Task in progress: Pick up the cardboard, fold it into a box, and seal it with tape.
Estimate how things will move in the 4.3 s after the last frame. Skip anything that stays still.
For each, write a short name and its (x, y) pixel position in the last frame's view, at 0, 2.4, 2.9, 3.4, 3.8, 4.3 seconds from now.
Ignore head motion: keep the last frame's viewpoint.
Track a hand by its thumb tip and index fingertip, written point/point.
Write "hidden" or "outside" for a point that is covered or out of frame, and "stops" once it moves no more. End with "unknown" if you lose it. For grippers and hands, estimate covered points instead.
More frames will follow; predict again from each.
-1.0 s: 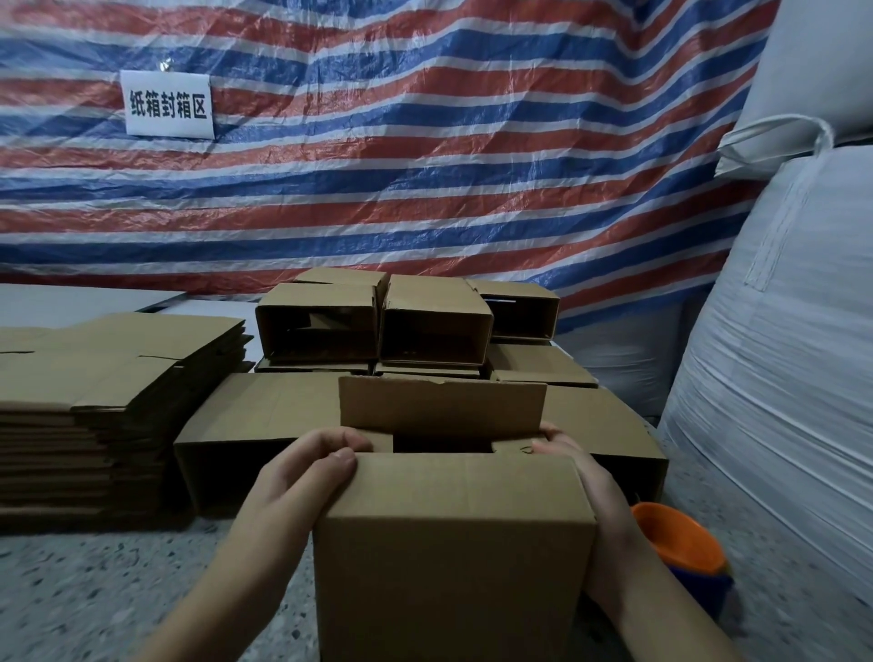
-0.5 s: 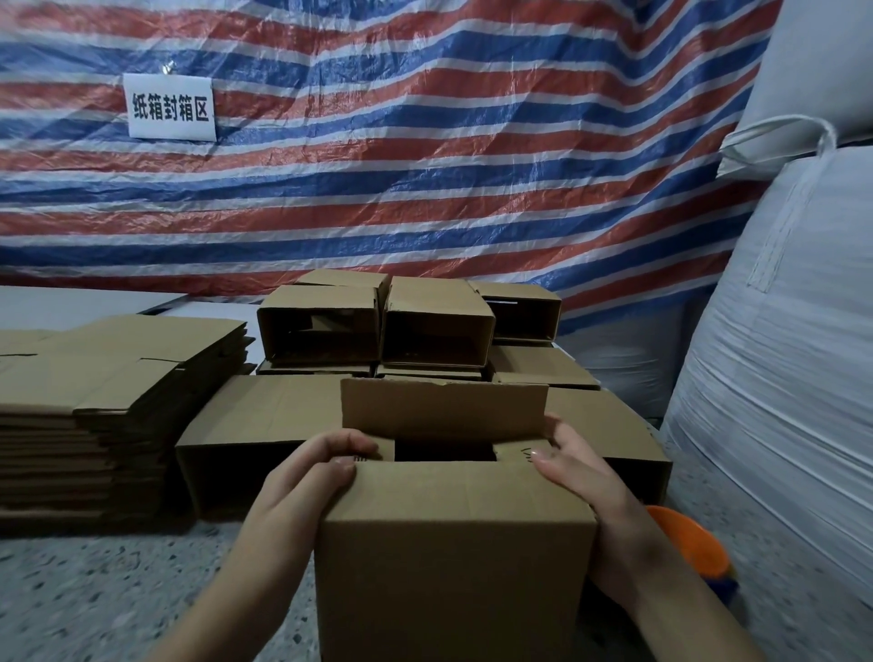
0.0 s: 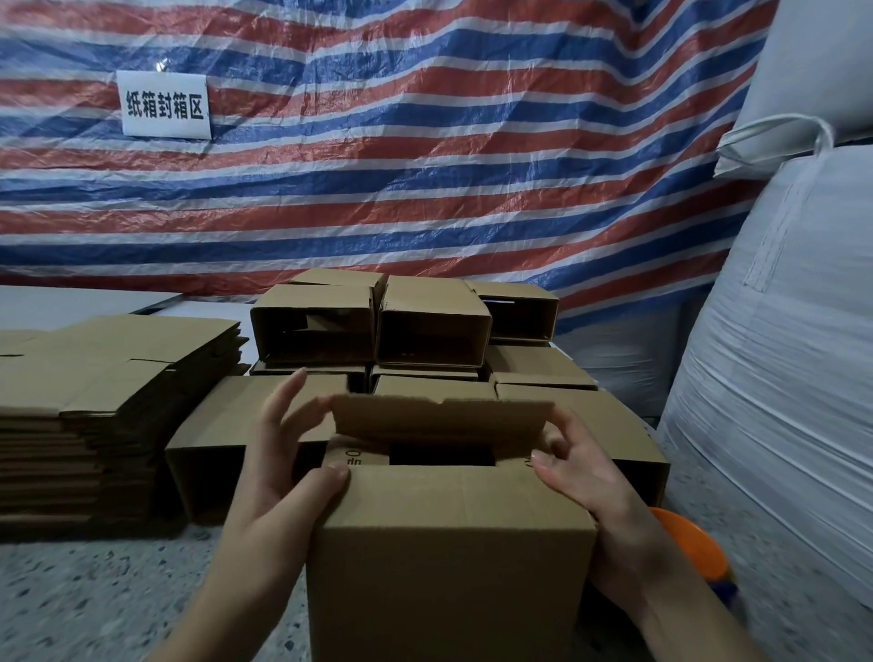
orange and blue tape dispenser: (696, 550) hidden hidden (537, 402) (494, 411) (483, 418)
left hand: (358, 463)/(320, 373) (336, 343)/(388, 395) (356, 377)/(380, 386) (302, 401)/(302, 426) (292, 434)/(302, 469) (323, 474)/(336, 513)

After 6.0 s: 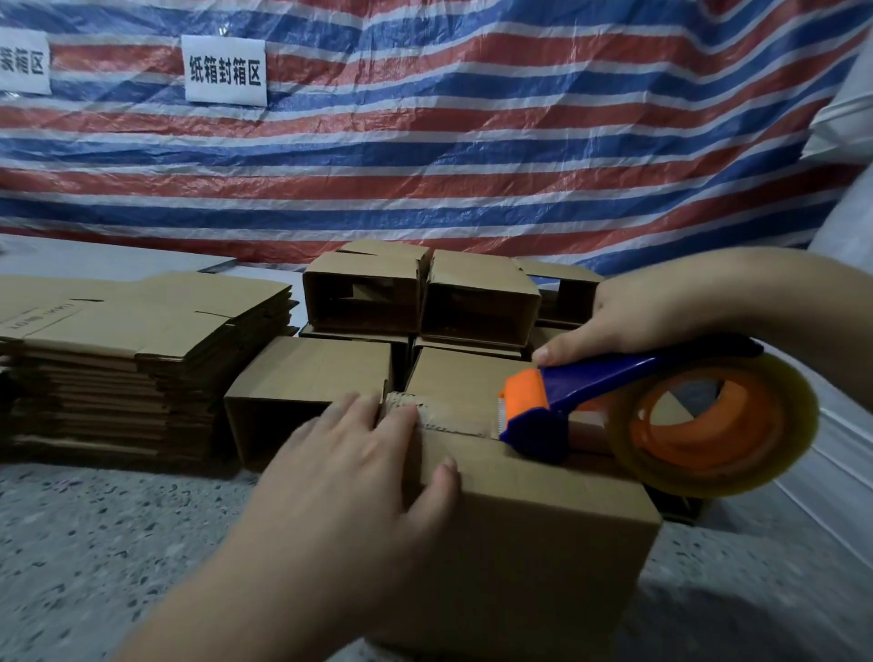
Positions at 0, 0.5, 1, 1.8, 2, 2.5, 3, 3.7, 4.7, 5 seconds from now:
brown cardboard box: (511, 525) (543, 543) (578, 514) (490, 514) (489, 512) (491, 514) (482, 516) (495, 532) (606, 356) (642, 299)
orange and blue tape dispenser: (668, 410) (752, 404) (813, 437) (843, 549) (766, 540) (775, 587) stops
left hand: (471, 454)/(438, 365) (561, 521)/(521, 382) (648, 544)/(563, 388) (669, 545)/(634, 414) (669, 541)/(633, 412) (678, 544)/(632, 409) (673, 543)/(612, 401) (382, 486)/(369, 413) unknown
right hand: (525, 355)/(604, 380) (568, 342)/(664, 393) (599, 357)/(691, 397) (666, 490)/(719, 462) (664, 480)/(740, 501) (689, 450)/(693, 495) (608, 391)/(545, 416) (624, 526)/(610, 435) unknown

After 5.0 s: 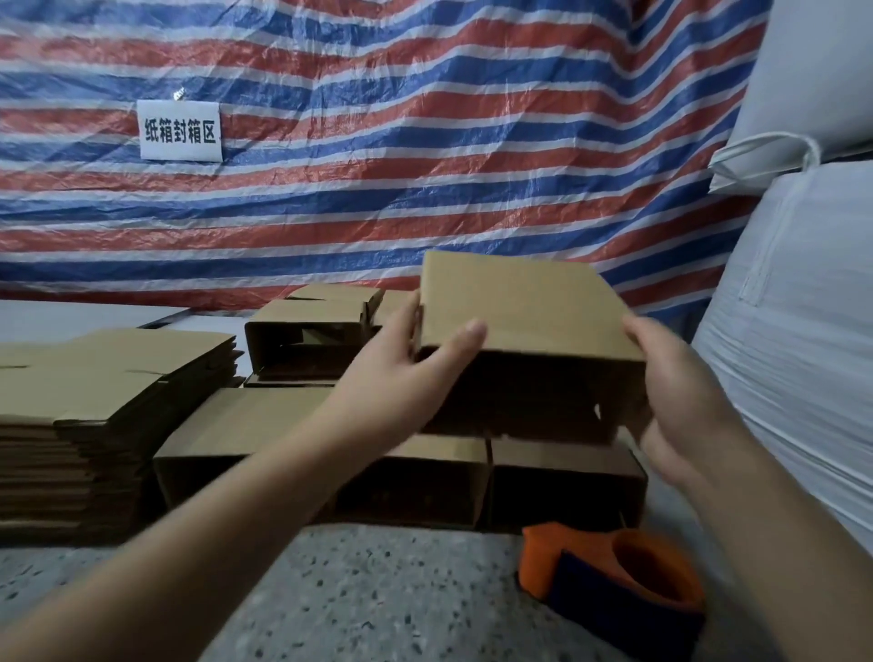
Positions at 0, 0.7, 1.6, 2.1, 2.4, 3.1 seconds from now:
brown cardboard carton, foldable: (96, 371) (96, 371) (96, 371) (96, 371) (57, 376) (23, 353)
left hand: (483, 336)/(468, 292) (496, 332)/(498, 316) (385, 321)/(373, 297) (178, 379)/(151, 362) (145, 410)/(133, 396) (83, 330)/(71, 343)
right hand: (615, 319)/(582, 323) (581, 321)/(570, 329) (510, 309)/(498, 345) (390, 355)/(383, 368) (360, 361)/(363, 362) (343, 356)/(342, 375)

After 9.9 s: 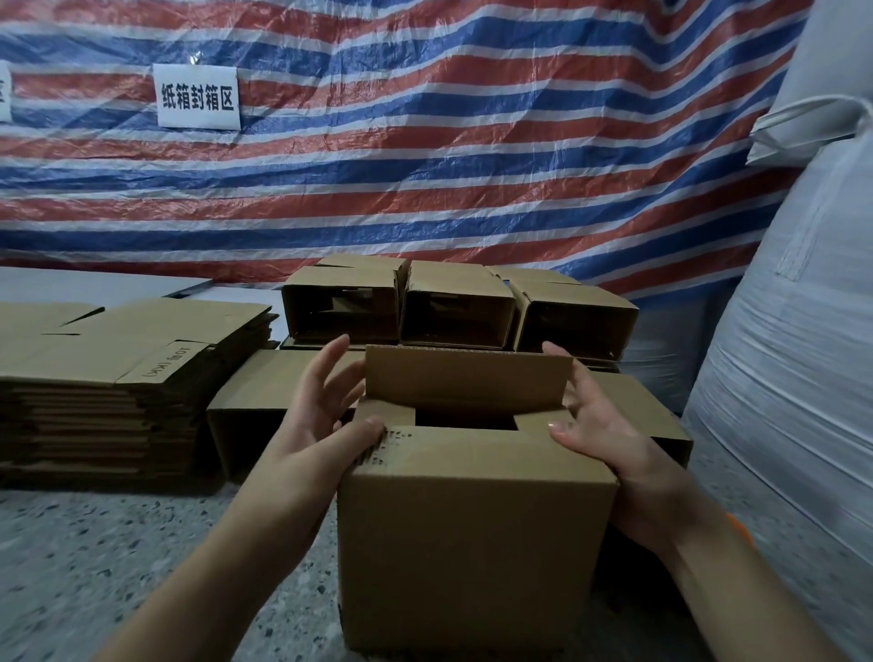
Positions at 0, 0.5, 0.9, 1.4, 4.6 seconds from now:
brown cardboard carton, foldable: (472, 505) (474, 517) (472, 525) (483, 530) (476, 515)
orange and blue tape dispenser: (738, 530) (738, 530) (738, 530) (738, 530) (476, 392)
left hand: (386, 427)/(359, 331) (382, 420)/(402, 421) (523, 443)/(495, 369) (550, 494)/(539, 398) (322, 382)/(329, 428)
right hand: (527, 423)/(534, 345) (553, 422)/(528, 433) (550, 422)/(522, 428) (587, 408)/(574, 415) (406, 318)/(471, 342)

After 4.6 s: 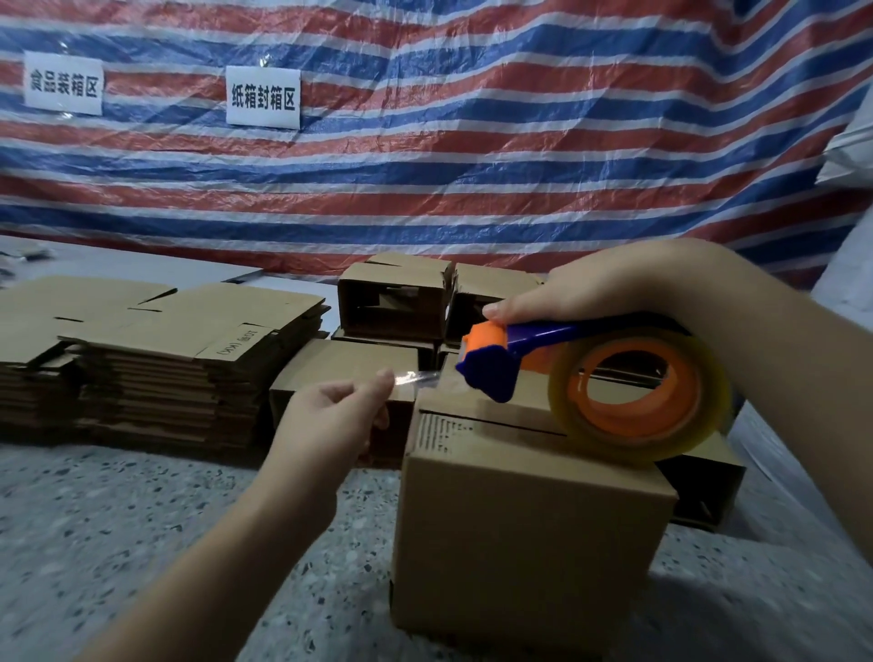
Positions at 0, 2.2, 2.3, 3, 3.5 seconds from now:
orange and blue tape dispenser: (603, 382) hidden (727, 423) (769, 424) (805, 474)
left hand: (389, 371)/(393, 414) (489, 443)/(463, 370) (490, 433)/(470, 367) (609, 504)/(560, 396) (661, 512)/(597, 391)

